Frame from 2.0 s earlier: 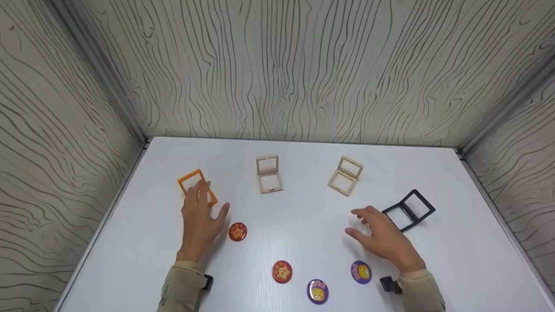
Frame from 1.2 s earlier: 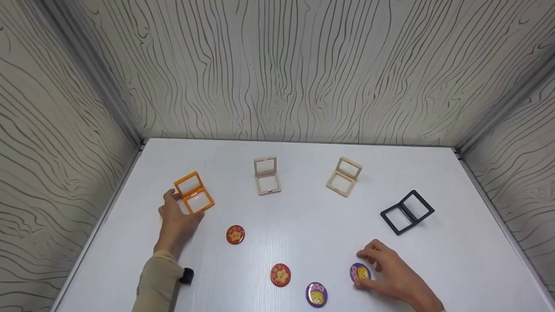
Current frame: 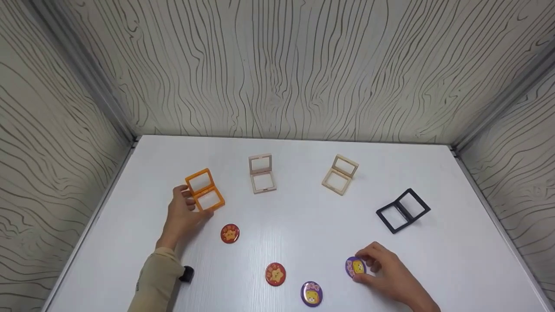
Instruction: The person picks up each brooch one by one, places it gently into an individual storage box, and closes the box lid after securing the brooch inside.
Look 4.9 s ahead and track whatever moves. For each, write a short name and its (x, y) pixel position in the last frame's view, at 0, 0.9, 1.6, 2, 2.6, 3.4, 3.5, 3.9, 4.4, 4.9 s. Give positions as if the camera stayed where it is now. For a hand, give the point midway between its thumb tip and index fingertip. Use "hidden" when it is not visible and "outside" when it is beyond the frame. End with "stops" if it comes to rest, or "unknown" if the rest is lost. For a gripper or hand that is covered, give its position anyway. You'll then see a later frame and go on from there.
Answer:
orange storage box: (205, 191) (231, 195) (249, 202) (259, 206) (270, 209) (284, 215) (285, 214) stops
purple cartoon brooch: (356, 267) (355, 262) (352, 254) (345, 248) (336, 238) (325, 230) (324, 228) (316, 221) (305, 216) (294, 217)
left hand: (207, 206) (233, 209) (250, 214) (258, 217) (271, 221) (284, 223) (285, 223) stops
right hand: (360, 275) (364, 265) (361, 254) (355, 249) (347, 241) (336, 234) (335, 232) (327, 226) (316, 221) (306, 221)

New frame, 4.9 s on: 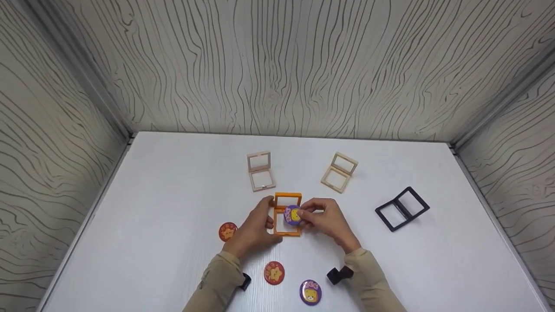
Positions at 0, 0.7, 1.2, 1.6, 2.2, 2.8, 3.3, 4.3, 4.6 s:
purple cartoon brooch: (293, 215) (288, 220) (288, 221) stops
right hand: (305, 219) (299, 225) (300, 226) (301, 227) (308, 219) (310, 203) (308, 206) (306, 212) (305, 219)

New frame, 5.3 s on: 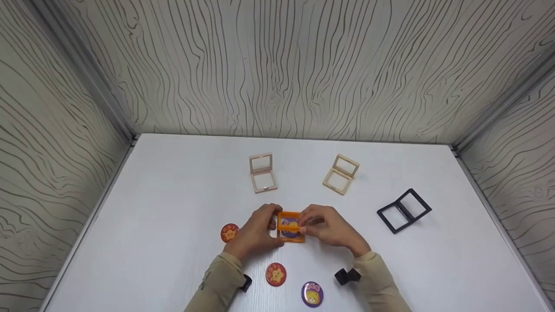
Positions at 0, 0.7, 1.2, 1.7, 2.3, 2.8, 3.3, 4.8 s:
left hand: (291, 233) (290, 233) (290, 233) (290, 233) (290, 233) (290, 233) (289, 230) (289, 259)
right hand: (305, 236) (305, 246) (304, 247) (305, 248) (304, 248) (305, 249) (305, 246) (413, 234)

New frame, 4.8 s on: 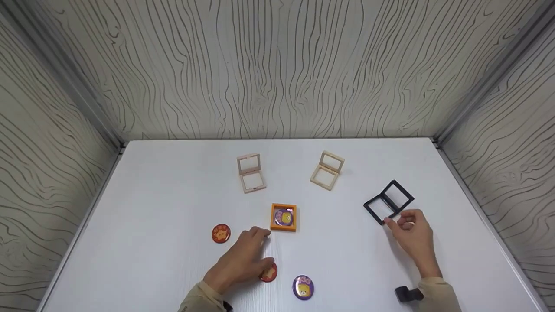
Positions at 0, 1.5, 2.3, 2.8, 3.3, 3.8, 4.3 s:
black storage box: (388, 203) (380, 212) (356, 222) (342, 228) (329, 232) (318, 235) (314, 236)
red star brooch: (268, 271) (271, 271) (278, 269) (280, 262) (286, 258) (292, 256) (301, 245)
left hand: (280, 255) (286, 277) (283, 271) (285, 263) (291, 259) (296, 257) (305, 245)
right hand: (398, 224) (396, 225) (372, 231) (358, 234) (346, 237) (334, 240) (331, 240)

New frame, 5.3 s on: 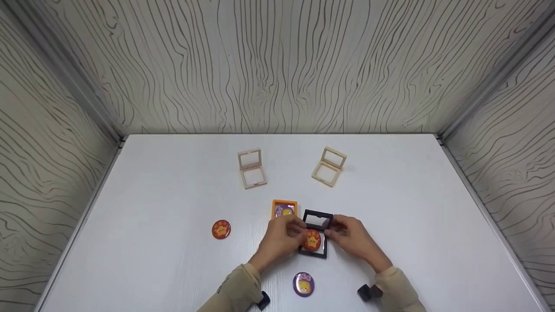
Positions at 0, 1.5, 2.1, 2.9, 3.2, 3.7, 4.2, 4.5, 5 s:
left hand: (313, 240) (312, 240) (314, 243) (313, 247) (315, 247) (315, 251) stops
right hand: (331, 237) (332, 237) (329, 227) (334, 228) (335, 231) (333, 243) (331, 259) (331, 262) (331, 264)

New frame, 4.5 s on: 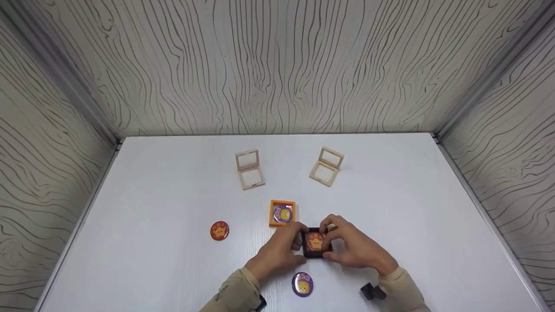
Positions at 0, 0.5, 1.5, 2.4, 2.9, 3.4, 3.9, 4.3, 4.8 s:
black storage box: (317, 243) (318, 242) (328, 232) (347, 221) stops
red star brooch: (317, 242) (318, 242) (327, 232) (346, 221) stops
left hand: (313, 254) (315, 254) (315, 250) (315, 295) (312, 291) (311, 288) (313, 290) (312, 284) (308, 275)
right hand: (329, 262) (330, 263) (339, 254) (357, 241) (354, 192) (346, 177) (343, 176) (346, 174) (344, 179)

